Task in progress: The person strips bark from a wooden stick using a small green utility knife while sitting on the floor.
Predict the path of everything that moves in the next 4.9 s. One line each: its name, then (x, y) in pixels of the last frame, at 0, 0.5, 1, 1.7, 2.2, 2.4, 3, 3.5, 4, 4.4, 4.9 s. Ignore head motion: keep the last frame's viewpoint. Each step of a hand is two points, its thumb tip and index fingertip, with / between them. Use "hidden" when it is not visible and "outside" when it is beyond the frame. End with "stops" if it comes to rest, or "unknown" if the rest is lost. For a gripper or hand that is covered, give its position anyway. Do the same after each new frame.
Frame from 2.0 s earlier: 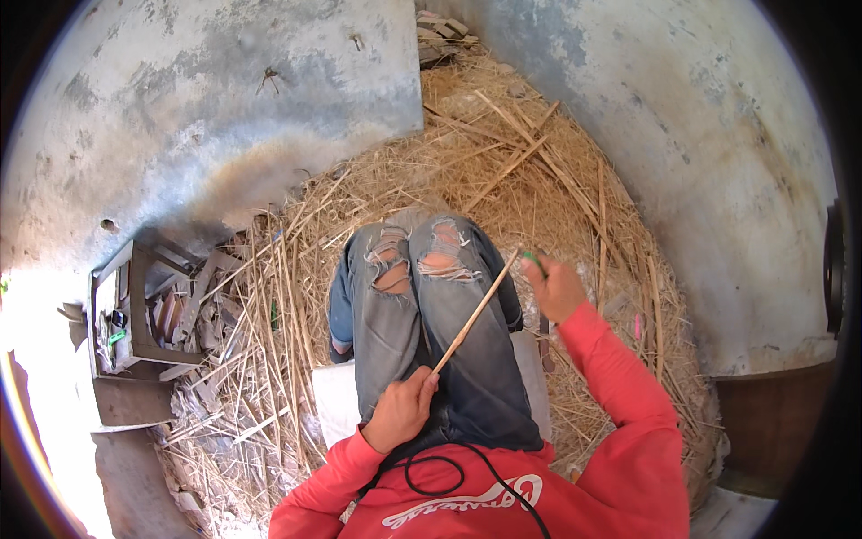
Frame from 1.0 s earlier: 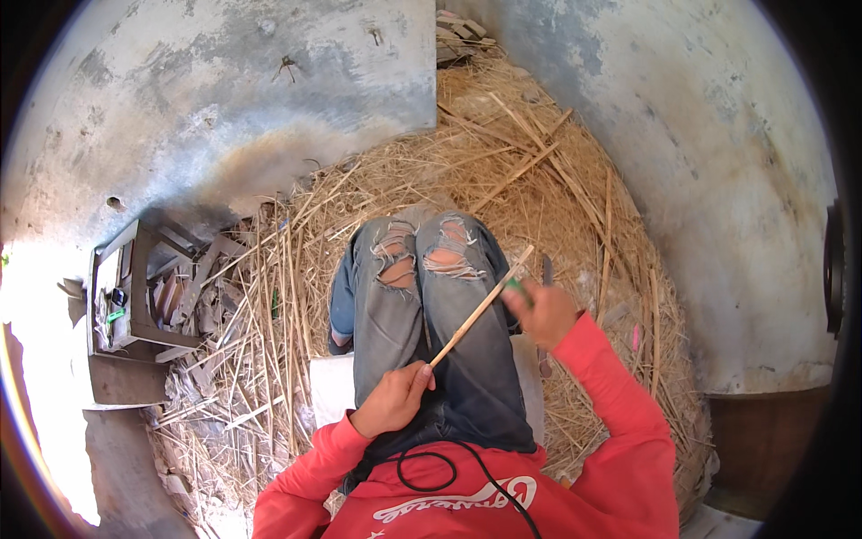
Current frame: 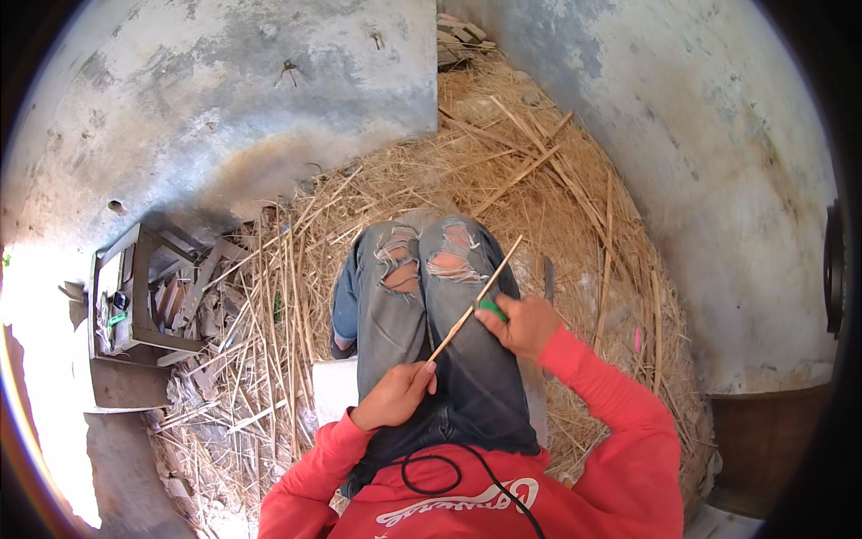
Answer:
thin wooden stick: (473, 305) (479, 299) stops
green utility knife: (493, 309) (489, 313) (489, 317) (520, 272) (523, 271) (502, 304) (528, 261) (502, 305) (507, 290) (500, 316) (533, 253)
left hand: (434, 366)/(427, 392) (442, 360)/(436, 384) (447, 356)/(439, 376) (449, 359)/(440, 368) (447, 358)/(438, 369) (447, 358)/(440, 374) (448, 356)/(439, 378) (445, 356)/(440, 375) (447, 360)/(434, 366) (445, 358)/(437, 374) (444, 355)/(438, 380)
right hand: (484, 304)/(505, 304) (482, 313)/(506, 315) (478, 326)/(507, 325) (500, 289)/(524, 295) (506, 282)/(526, 289) (491, 312)/(516, 308) (515, 261)/(532, 274) (493, 314)/(519, 306) (504, 288)/(531, 292) (489, 324)/(513, 317) (536, 252)/(533, 260)

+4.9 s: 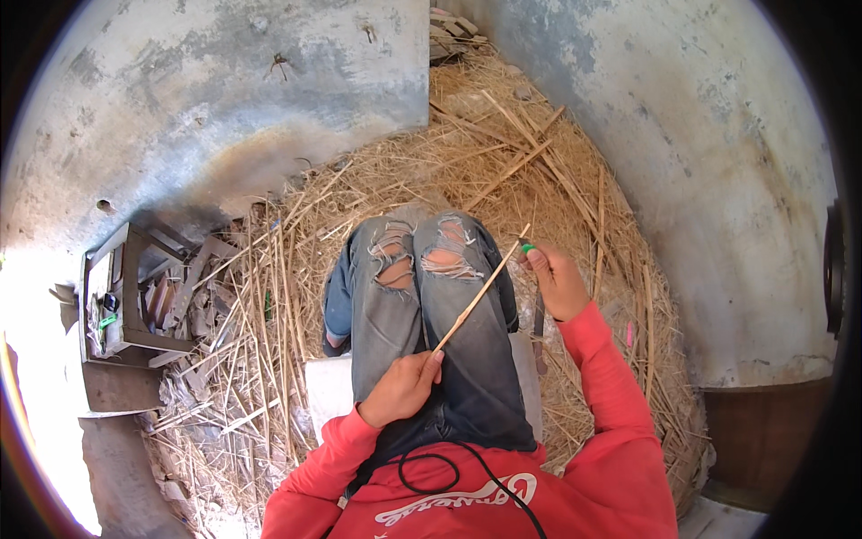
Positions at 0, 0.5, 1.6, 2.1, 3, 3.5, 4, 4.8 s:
thin wooden stick: (480, 294) (476, 295) (495, 270) (495, 280) (473, 306) (467, 306) (487, 282) (493, 281)
green utility knife: (529, 251) (514, 260) (480, 307) (530, 275) (541, 261) (519, 266) (494, 291) (502, 294)
left hand: (440, 354)/(434, 379) (439, 353)/(430, 374) (462, 324)/(452, 345) (459, 336)/(449, 354) (416, 372)/(424, 347) (411, 370)/(417, 349) (440, 344)/(439, 329) (443, 343)/(442, 331)
right hand: (532, 250)/(529, 258) (515, 253)/(522, 265) (480, 306)/(485, 320) (503, 274)/(508, 275) (540, 257)/(543, 274) (517, 267)/(519, 281) (488, 295)/(489, 306) (478, 303)/(489, 302)

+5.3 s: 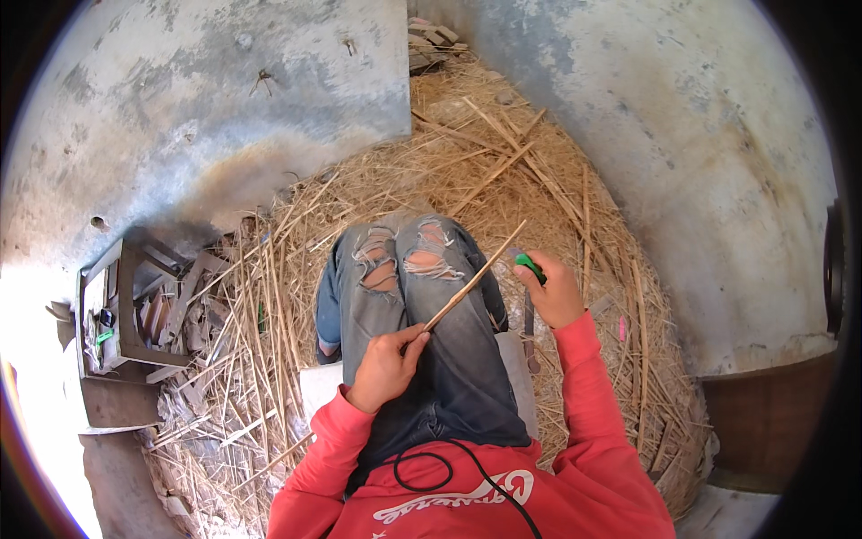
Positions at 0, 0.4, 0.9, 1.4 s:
green utility knife: (531, 267) (536, 248) (536, 244) (519, 271)
right hand: (516, 269)/(524, 254) (527, 250)/(533, 241) (528, 248)/(534, 239) (511, 273)/(515, 262)

